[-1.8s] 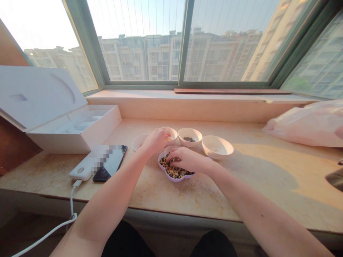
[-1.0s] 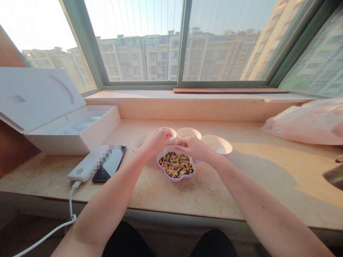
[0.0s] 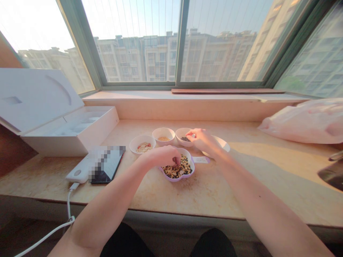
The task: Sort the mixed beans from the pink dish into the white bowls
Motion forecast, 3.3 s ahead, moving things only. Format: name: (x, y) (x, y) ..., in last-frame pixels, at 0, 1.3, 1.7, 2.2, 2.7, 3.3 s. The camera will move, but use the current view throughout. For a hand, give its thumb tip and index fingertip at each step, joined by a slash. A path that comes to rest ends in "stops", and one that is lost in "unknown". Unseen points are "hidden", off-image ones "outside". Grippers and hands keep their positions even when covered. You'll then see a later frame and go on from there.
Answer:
left hand: (175, 166)/(177, 170) (163, 140)/(166, 141) (159, 136)/(164, 135) (165, 139)/(169, 143) (172, 165)/(177, 165) (172, 166)/(177, 170)
right hand: (189, 137)/(186, 138) (181, 158)/(180, 165) (180, 158)/(178, 165) (180, 143)/(180, 145) (190, 136)/(189, 139) (189, 136)/(188, 137)

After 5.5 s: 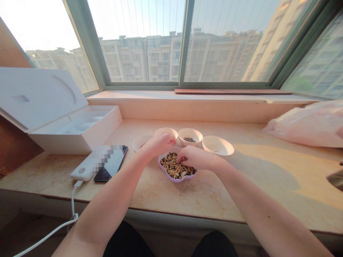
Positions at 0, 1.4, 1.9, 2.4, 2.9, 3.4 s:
left hand: (171, 144)/(174, 149) (174, 168)/(178, 172) (176, 167)/(177, 170) (169, 138)/(170, 143) (163, 137)/(163, 144) (163, 137)/(163, 144)

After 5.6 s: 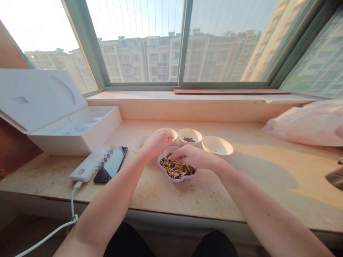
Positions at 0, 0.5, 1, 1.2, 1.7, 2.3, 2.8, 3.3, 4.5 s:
left hand: (170, 140)/(168, 147) (175, 155)/(179, 161) (176, 163)/(182, 170) (177, 164)/(180, 170) (176, 155)/(179, 159) (162, 138)/(164, 140) (163, 137)/(165, 142) (165, 138)/(167, 142) (174, 156)/(176, 162)

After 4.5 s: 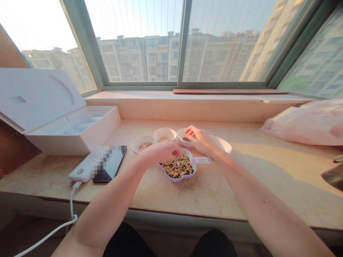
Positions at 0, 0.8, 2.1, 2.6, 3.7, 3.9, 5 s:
left hand: (173, 156)/(176, 162) (175, 164)/(176, 169) (161, 137)/(164, 139) (163, 137)/(167, 139) (174, 167)/(177, 171) (174, 166)/(178, 170) (167, 140)/(168, 146)
right hand: (187, 137)/(185, 136) (191, 136)/(188, 135) (185, 139)/(185, 140) (184, 140)/(182, 141) (183, 151)/(177, 154) (184, 153)/(177, 157) (180, 156)/(173, 159)

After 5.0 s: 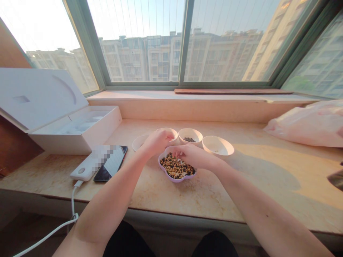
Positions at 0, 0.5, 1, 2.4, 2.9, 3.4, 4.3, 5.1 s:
left hand: (168, 140)/(169, 146) (168, 137)/(171, 139) (173, 161)/(178, 165) (166, 138)/(171, 142) (166, 138)/(168, 143) (163, 137)/(168, 134) (157, 135)/(158, 139) (160, 134)/(164, 134)
right hand: (181, 156)/(174, 159) (181, 152)/(178, 153) (191, 136)/(188, 137) (185, 140)/(182, 141) (183, 163)/(174, 163) (182, 162)/(176, 164) (175, 158)/(174, 163) (169, 142)/(166, 145)

